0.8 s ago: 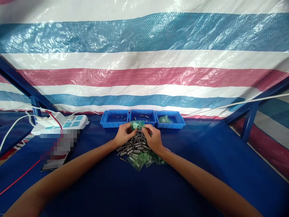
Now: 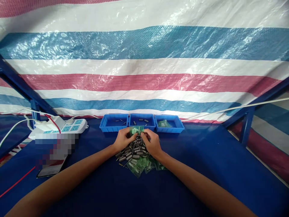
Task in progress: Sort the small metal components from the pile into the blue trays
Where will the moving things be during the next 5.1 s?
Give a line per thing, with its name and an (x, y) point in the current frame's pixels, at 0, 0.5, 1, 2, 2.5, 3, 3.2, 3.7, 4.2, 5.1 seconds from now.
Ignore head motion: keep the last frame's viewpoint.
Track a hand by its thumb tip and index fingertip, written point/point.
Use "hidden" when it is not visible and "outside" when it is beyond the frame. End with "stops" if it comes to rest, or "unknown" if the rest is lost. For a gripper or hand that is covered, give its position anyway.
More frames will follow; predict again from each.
right hand: (142, 133)/(141, 135) (142, 133)/(140, 136) (141, 134)/(140, 136) (140, 135)/(140, 138) (140, 135)/(141, 138) (139, 136)/(138, 136) (139, 136)/(138, 135) (138, 136)/(139, 139) (138, 137)/(141, 141) (143, 132)/(141, 133)

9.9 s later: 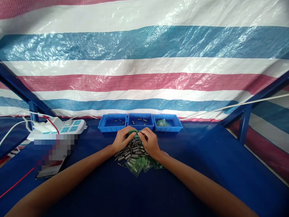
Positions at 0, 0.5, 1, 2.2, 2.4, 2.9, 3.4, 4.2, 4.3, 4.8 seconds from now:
small green plastic bag of parts: (135, 133) (135, 133) (135, 133) (135, 134) (135, 134) (135, 134) (146, 119) (161, 122) stops
left hand: (135, 133)/(137, 133) (135, 133)/(137, 133) (134, 133)/(137, 133) (135, 133)/(137, 133) (135, 133)/(137, 134) (135, 134)/(137, 134) (132, 132)/(134, 127) (132, 132)/(135, 129) stops
right hand: (140, 133)/(140, 138) (139, 133)/(139, 136) (139, 133)/(140, 138) (139, 134)/(140, 139) (139, 133)/(139, 139) (139, 133)/(139, 139) (152, 115)/(154, 124) (158, 136)/(161, 138) (160, 143)/(162, 142) (159, 144)/(158, 144)

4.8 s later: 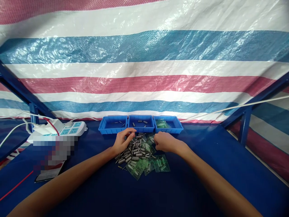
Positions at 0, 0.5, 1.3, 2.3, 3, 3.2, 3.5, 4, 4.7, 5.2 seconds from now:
right hand: (160, 146)/(159, 146) (163, 144)/(159, 143) (159, 144)/(159, 144) (144, 134)/(142, 135) stops

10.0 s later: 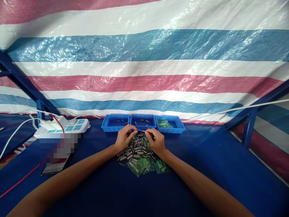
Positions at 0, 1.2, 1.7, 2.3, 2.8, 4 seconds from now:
right hand: (147, 133)/(145, 133) (145, 134)/(143, 133) (143, 137)/(141, 138) (143, 137)/(142, 138) (143, 137)/(141, 138) (147, 131)/(144, 130)

